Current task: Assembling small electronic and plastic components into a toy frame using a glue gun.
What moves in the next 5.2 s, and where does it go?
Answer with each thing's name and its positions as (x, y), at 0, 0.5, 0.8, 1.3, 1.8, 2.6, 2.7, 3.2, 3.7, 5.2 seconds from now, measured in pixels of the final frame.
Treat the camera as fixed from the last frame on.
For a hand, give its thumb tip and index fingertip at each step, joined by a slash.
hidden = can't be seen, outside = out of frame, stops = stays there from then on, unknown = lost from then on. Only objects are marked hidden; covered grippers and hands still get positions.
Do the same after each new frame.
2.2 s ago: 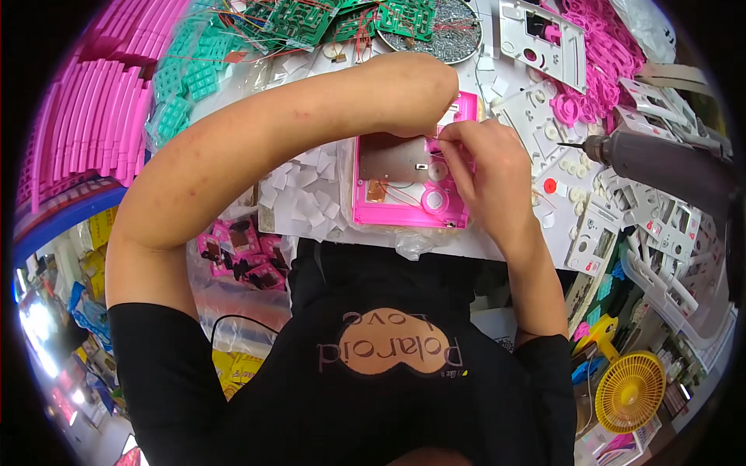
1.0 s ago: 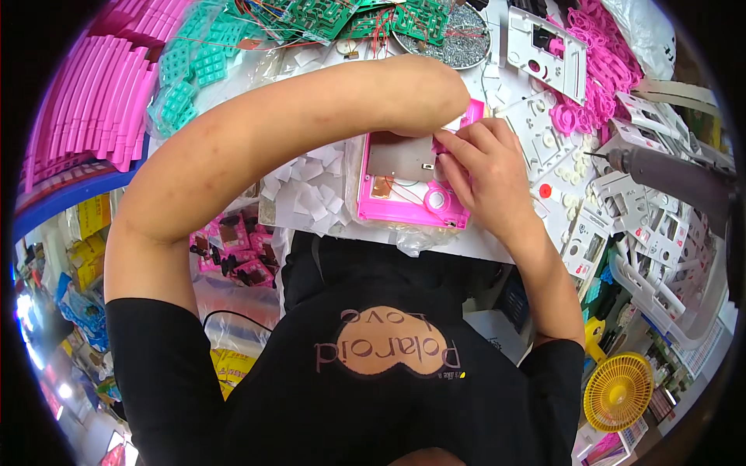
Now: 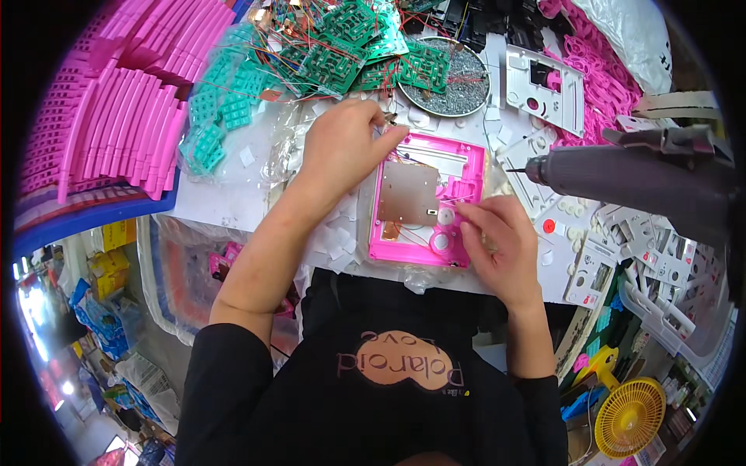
small wired switch: (388, 123) (395, 118) (420, 143) (417, 171) (408, 157) (407, 147) (401, 140) (412, 152) (424, 165) hidden
black plastic module: hidden hidden hidden hidden hidden (501, 20) (495, 52) (437, 184) (437, 180) (440, 196)
left hand: (393, 132)/(373, 125) (397, 138)/(392, 126) (412, 152)/(411, 145) (405, 174)/(412, 166) (401, 166)/(401, 158) (401, 155)/(400, 149) (393, 153)/(391, 145) (401, 168)/(407, 158) (407, 169)/(409, 161) (401, 185)/(400, 175)
right hand: (466, 223)/(463, 205) (403, 123)/(407, 120) (429, 156)/(426, 138) (519, 52)/(521, 33) (432, 159)/(429, 136) (513, 32)/(527, 27) (513, 67)/(513, 50) (444, 206)/(449, 171) (450, 199)/(457, 162) (452, 211)/(441, 167)

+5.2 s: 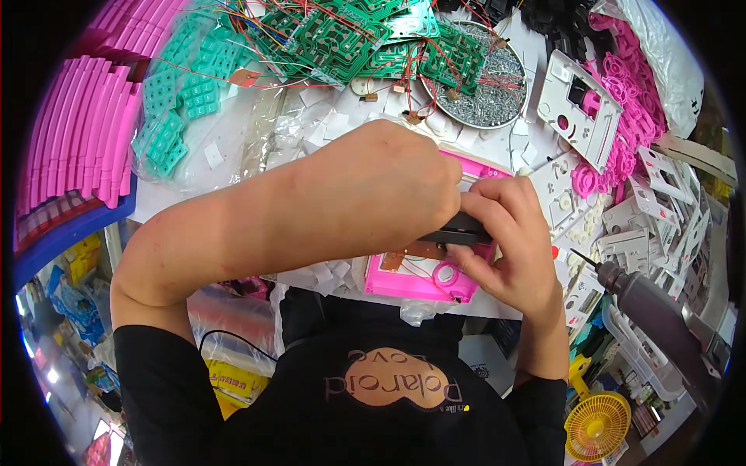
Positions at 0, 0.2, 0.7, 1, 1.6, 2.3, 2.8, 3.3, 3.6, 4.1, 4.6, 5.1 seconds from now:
black plastic module: (455, 230) (450, 239) (444, 237) (442, 231) (441, 226) (442, 232) (438, 230) (434, 237) (439, 234) (438, 229) stops
left hand: (410, 212)/(410, 199) (406, 226)/(416, 209) (410, 232)/(435, 208) (414, 208)/(427, 198) (416, 198)/(422, 189) (419, 205)/(418, 198) (398, 247)/(416, 226) (420, 215)/(415, 205) (423, 216)/(426, 202) (420, 203)/(422, 190) (412, 204)/(420, 192) (420, 198)/(427, 190)
right hand: (464, 244)/(462, 198) (463, 255)/(453, 212) (461, 255)/(453, 215) (461, 252)/(459, 211) (460, 255)/(463, 206) (456, 256)/(454, 210) (452, 251)/(446, 221) (450, 259)/(448, 218) (451, 257)/(459, 209) (453, 253)/(457, 209) (452, 252)/(463, 208) (453, 256)/(463, 207)

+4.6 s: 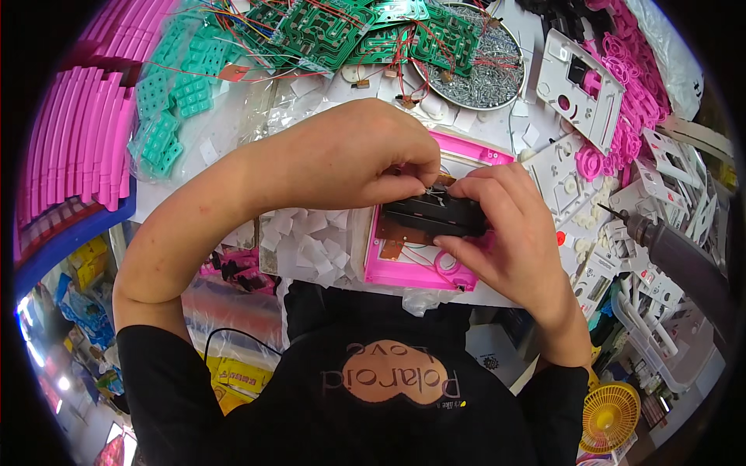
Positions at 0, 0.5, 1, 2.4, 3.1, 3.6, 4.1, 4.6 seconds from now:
dark gray electric screwdriver: (685, 263) (685, 263) (685, 263) (685, 263) (685, 263) (688, 259) (638, 360) (643, 340)
left hand: (408, 190)/(417, 177) (417, 184)/(424, 174) (404, 197)/(423, 188) (457, 123)/(447, 116) (510, 69)/(497, 65) (511, 77)/(501, 69) (455, 235)/(467, 226) (422, 246)/(423, 196)
right hand: (453, 239)/(461, 192) (454, 243)/(462, 191) (452, 244)/(450, 193) (446, 242)/(456, 192) (687, 349)/(720, 234) (665, 247)/(687, 163) (602, 430)/(659, 368) (593, 399)/(657, 322)

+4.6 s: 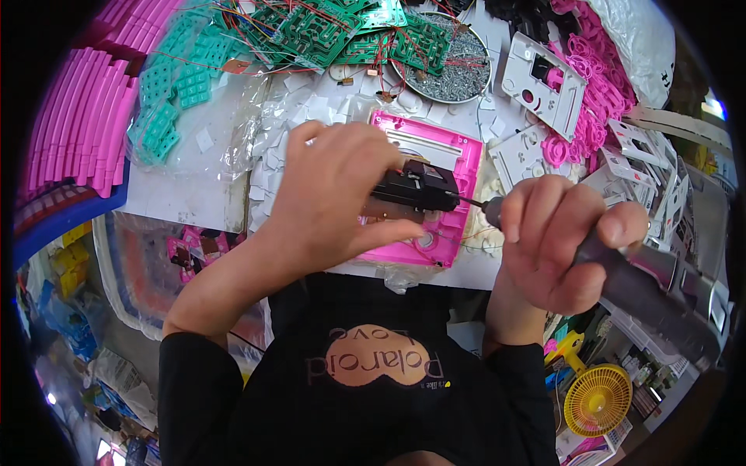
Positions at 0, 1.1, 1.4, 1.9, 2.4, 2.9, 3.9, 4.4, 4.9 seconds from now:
black plastic module: (413, 188) (405, 189) (410, 192) (405, 192) (417, 190) (419, 176) (422, 139) (428, 149) (426, 139)
dark gray electric screwdriver: (618, 273) (573, 250) (555, 292) (558, 236) (628, 214) (687, 230) stops
left hand: (401, 223)/(401, 171) (392, 215)/(397, 171) (397, 216)/(397, 175) (390, 216)/(391, 182) (387, 212)/(395, 175) (390, 202)/(388, 144) (383, 190)/(385, 180) (383, 173)/(403, 130) (383, 168)/(399, 130)
right hand: (579, 317)/(619, 232) (449, 246)/(488, 169) (406, 261)/(462, 208) (391, 236)/(423, 161) (575, 270)/(645, 142) (451, 201)/(459, 167) (459, 129)/(478, 131) (445, 176)/(442, 130) (440, 165)/(437, 125)

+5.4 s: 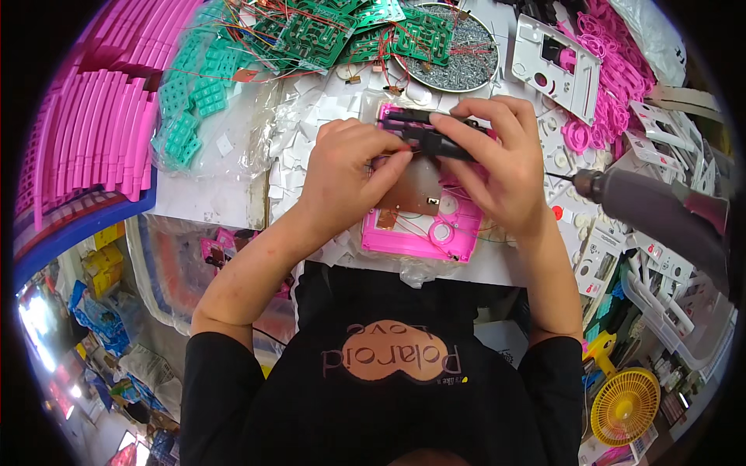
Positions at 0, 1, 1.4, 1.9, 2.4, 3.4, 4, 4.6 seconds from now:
pink toy frame with brown circuit board: (427, 184) (427, 184) (427, 184) (427, 184) (427, 184) (427, 184) (355, 234) hidden
black plastic module: (429, 133) (438, 133) (447, 134) (447, 134) (447, 134) (447, 134) (310, 215) hidden
dark gray electric screwdriver: (664, 212) (664, 212) (679, 181) (658, 209) (632, 301) (615, 142) (688, 205) (657, 263)
left hand: (402, 161)/(403, 147) (402, 157)/(414, 138) (467, 61)/(460, 55) (482, 107)/(478, 93) (462, 227)/(474, 222) (453, 156)/(458, 146) (305, 240)/(336, 150) (220, 290)/(207, 274)
right hand: (450, 154)/(440, 120) (464, 181)/(469, 127) (682, 173)/(698, 127) (652, 223)/(661, 119) (597, 359)/(627, 289) (508, 99)/(531, 96) (725, 279)/(711, 137) (587, 41)/(598, 29)

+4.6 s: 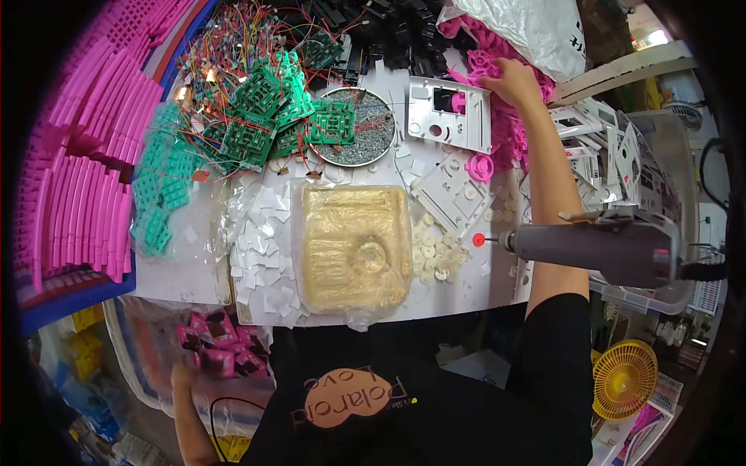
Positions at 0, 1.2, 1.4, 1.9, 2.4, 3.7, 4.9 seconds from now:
round pink plastic handle: (480, 68) (374, 265) (375, 255) stops
pink toy frame with keypad holes: hidden hidden hidden hidden hidden (380, 279) (357, 263)
left hand: (200, 369)/(186, 354) (367, 281)/(352, 287) (365, 297)/(367, 267) (361, 307)/(370, 271) (267, 168)/(251, 166) (310, 310)/(294, 249) (286, 262)/(327, 250)
right hand: (486, 76)/(495, 60) (382, 256)/(395, 256) (375, 242)/(387, 239) (391, 294)/(391, 270) (414, 285)/(412, 276) (394, 321)/(368, 285) (485, 331)/(485, 311)

